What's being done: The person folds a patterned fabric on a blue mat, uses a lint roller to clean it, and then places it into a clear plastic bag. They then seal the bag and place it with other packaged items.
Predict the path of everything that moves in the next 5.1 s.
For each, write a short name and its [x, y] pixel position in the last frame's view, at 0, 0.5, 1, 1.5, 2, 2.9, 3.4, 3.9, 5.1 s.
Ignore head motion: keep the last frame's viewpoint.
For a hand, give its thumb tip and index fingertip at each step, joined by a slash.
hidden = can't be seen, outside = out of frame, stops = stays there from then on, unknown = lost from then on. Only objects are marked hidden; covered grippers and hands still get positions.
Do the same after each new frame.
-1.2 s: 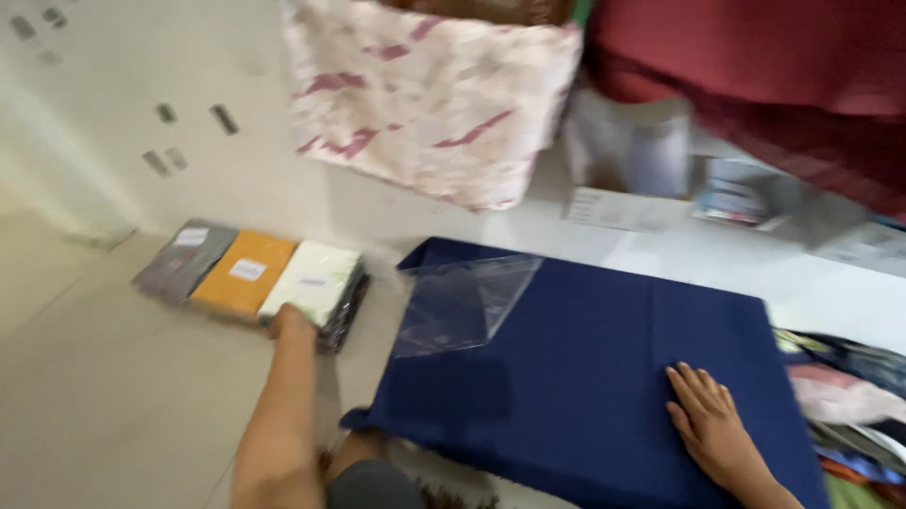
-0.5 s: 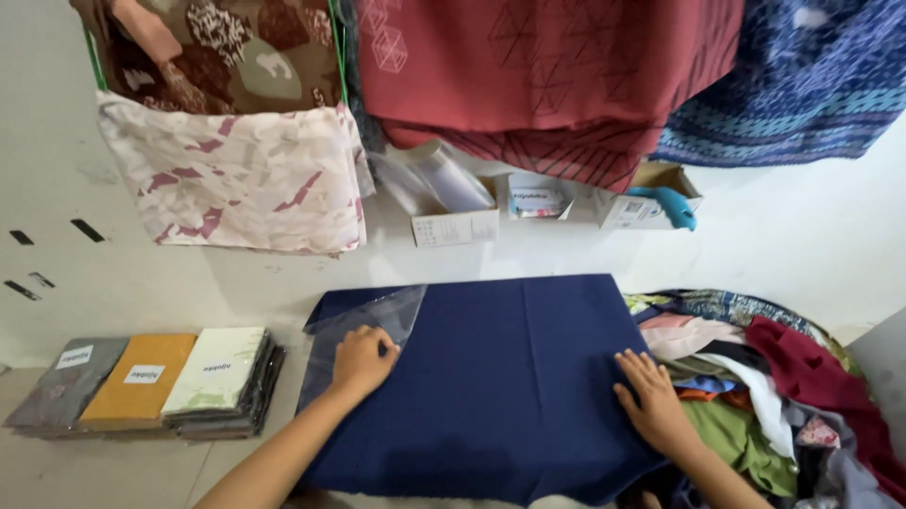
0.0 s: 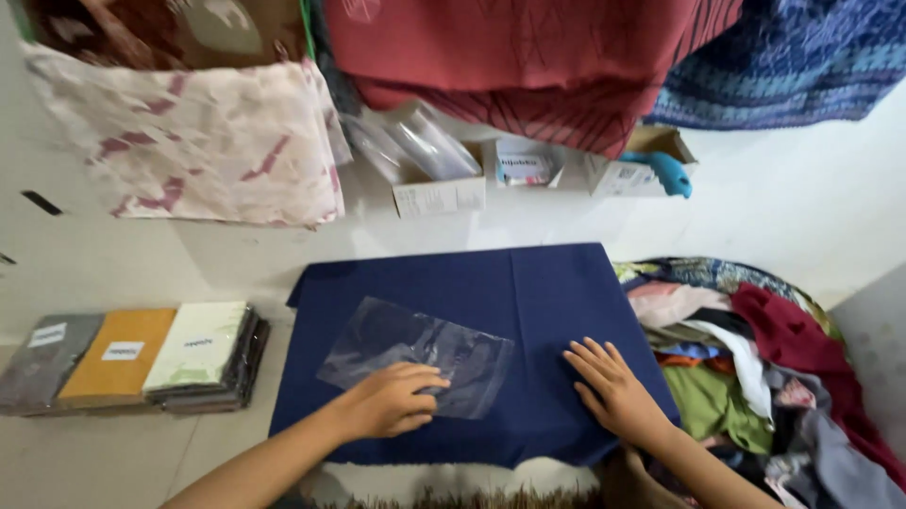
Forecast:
clear plastic bag: [418, 358] [417, 366] [417, 367] [430, 375] [431, 374] [428, 348] [423, 343] [425, 344] [425, 353]
left hand: [425, 419]/[423, 411] [391, 417]/[390, 392] [400, 393]/[390, 374] [381, 385]/[382, 379] [379, 469]/[390, 421] [381, 344]/[380, 349] [374, 340]/[368, 325] [397, 364]/[395, 346] [391, 361]/[389, 328]
right hand: [578, 389]/[566, 355] [522, 370]/[498, 344] [456, 343]/[440, 326] [495, 359]/[466, 349] [512, 457]/[461, 384] [472, 352]/[471, 358] [471, 344]/[471, 345] [455, 383]/[446, 366] [453, 352]/[456, 336]

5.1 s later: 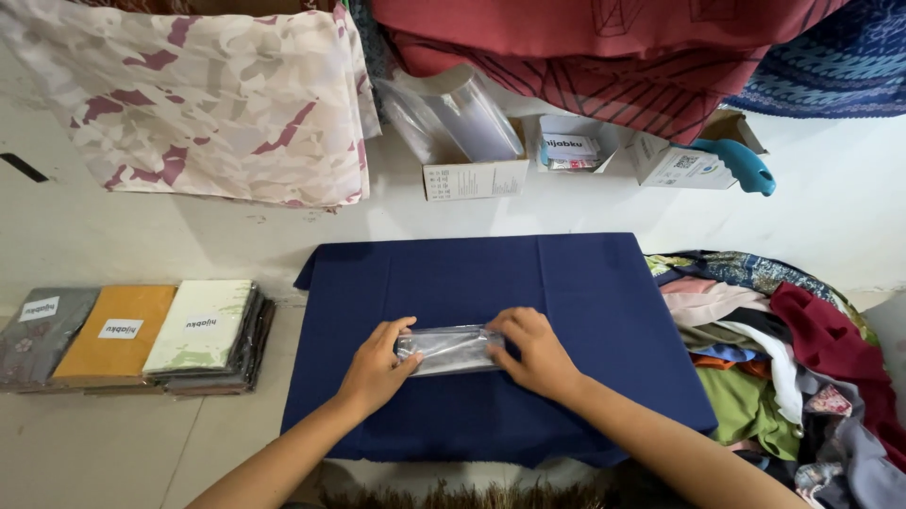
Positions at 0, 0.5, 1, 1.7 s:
clear plastic bag: [450, 349] [457, 344] [467, 336] [481, 107]
left hand: [418, 359]/[415, 323] [441, 371]/[435, 348] [440, 354]/[438, 353] [433, 134]/[458, 117]
right hand: [488, 353]/[490, 335] [482, 359]/[491, 359] [495, 351]/[487, 328] [532, 107]/[530, 117]

